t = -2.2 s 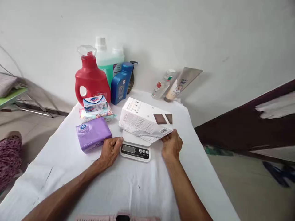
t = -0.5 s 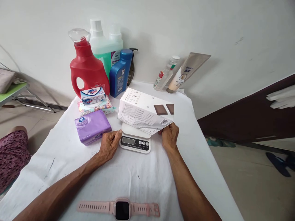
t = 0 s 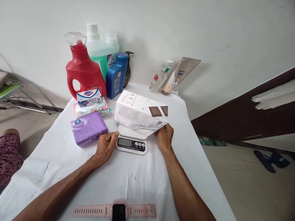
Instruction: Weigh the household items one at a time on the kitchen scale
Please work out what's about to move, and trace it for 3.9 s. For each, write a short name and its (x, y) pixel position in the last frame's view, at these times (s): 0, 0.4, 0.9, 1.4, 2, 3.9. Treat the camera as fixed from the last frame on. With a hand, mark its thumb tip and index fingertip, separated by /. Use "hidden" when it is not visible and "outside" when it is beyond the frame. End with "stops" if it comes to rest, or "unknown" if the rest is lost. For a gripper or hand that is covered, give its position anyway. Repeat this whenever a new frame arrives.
white cardboard box: (141, 114) (141, 114) (141, 114) (139, 112) hidden (187, 92)
right hand: (159, 118)/(158, 129) (163, 118)/(159, 127) (170, 125)/(158, 112) (142, 126)/(149, 110) unknown

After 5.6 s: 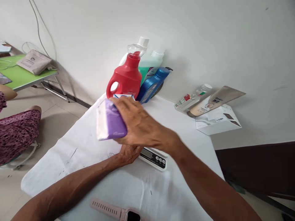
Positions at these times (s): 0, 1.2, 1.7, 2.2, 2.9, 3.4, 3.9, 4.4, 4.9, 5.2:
purple tissue pack: (111, 120) (165, 135) (165, 135) (165, 135) (165, 135) (165, 135) (165, 135) (189, 117) (201, 117) (198, 116)
left hand: (141, 142)/(136, 151) (142, 130)/(130, 139) (144, 131)/(132, 141) (146, 132)/(133, 142) (146, 132)/(133, 142) (153, 136)/(143, 126) (162, 153)/(173, 110) (186, 129)/(194, 105) (197, 125)/(199, 108) (191, 121)/(192, 107)
right hand: (116, 133)/(107, 105) (185, 137)/(182, 140) (182, 138)/(179, 140) (181, 138)/(179, 140) (180, 138)/(178, 140) (183, 137)/(179, 140) (186, 136)/(181, 140) (193, 137)/(186, 139) (195, 138)/(189, 139) (193, 138)/(186, 138)

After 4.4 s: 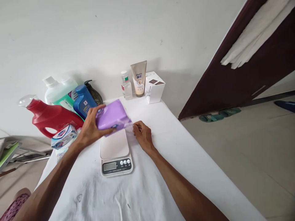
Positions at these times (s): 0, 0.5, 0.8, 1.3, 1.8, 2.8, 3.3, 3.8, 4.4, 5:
purple tissue pack: (113, 117) (140, 99) (138, 100) stops
white and blue soap box: (64, 137) (64, 137) (64, 137) (64, 137) (64, 138) (115, 140) (115, 142) stops
left hand: (115, 128)/(107, 107) (141, 108)/(133, 95) (136, 108)/(129, 98) (120, 120)/(116, 110) (68, 144)/(56, 134) (116, 149)/(109, 136) (88, 146)/(93, 144) (90, 144)/(94, 146) (92, 145)/(95, 146) (93, 146)/(95, 146)

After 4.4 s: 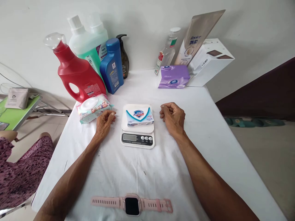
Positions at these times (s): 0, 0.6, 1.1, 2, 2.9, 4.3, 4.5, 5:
white and blue soap box: (140, 116) (140, 116) (140, 116) (138, 117) (170, 69) (177, 64) stops
colorful wet wipes pack: (95, 108) (95, 108) (95, 108) (95, 108) (95, 108) (94, 108) (93, 109) (102, 104)
left hand: (115, 112)/(116, 115) (115, 114)/(116, 115) (114, 116)/(114, 118) (114, 116)/(116, 119) (115, 117)/(117, 119) (94, 118)/(81, 107) (92, 118)/(80, 108) (99, 114)/(89, 102)
right hand: (162, 106)/(161, 109) (161, 107)/(160, 109) (160, 108)/(159, 110) (137, 127)/(130, 113) (164, 76)/(167, 70) (153, 100)/(151, 104) (154, 99)/(151, 104) (157, 97)/(152, 103)

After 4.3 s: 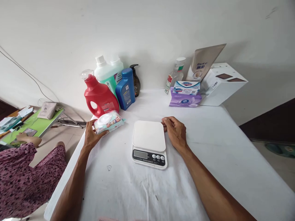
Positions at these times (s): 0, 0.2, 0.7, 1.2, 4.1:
colorful wet wipes pack: (108, 122) (107, 123) (116, 119) (150, 128) (151, 130)
left hand: (107, 131)/(98, 120) (106, 131)/(97, 121) (113, 128)/(105, 117) (145, 138)/(137, 119) (131, 123)/(130, 127)
right hand: (164, 119)/(162, 122) (165, 118)/(162, 122) (167, 116)/(163, 121) (182, 110)/(168, 118) unknown

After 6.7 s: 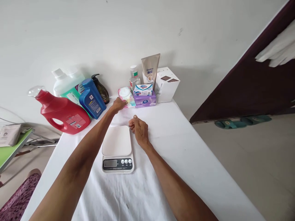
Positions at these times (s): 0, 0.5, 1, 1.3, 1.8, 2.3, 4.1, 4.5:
red detergent bottle: (64, 114) (64, 114) (64, 114) (62, 117) (48, 125) (15, 142) (107, 118) (107, 118)
left hand: (130, 103)/(124, 102) (120, 111)/(116, 104) (49, 115)/(49, 118) (46, 117)/(54, 128) unknown
right hand: (135, 114)/(129, 125) (133, 115)/(128, 126) (131, 116)/(128, 126) (132, 117)/(129, 127) (141, 132)/(138, 139) (142, 131)/(137, 140) (138, 129)/(136, 137) (137, 129)/(136, 137)

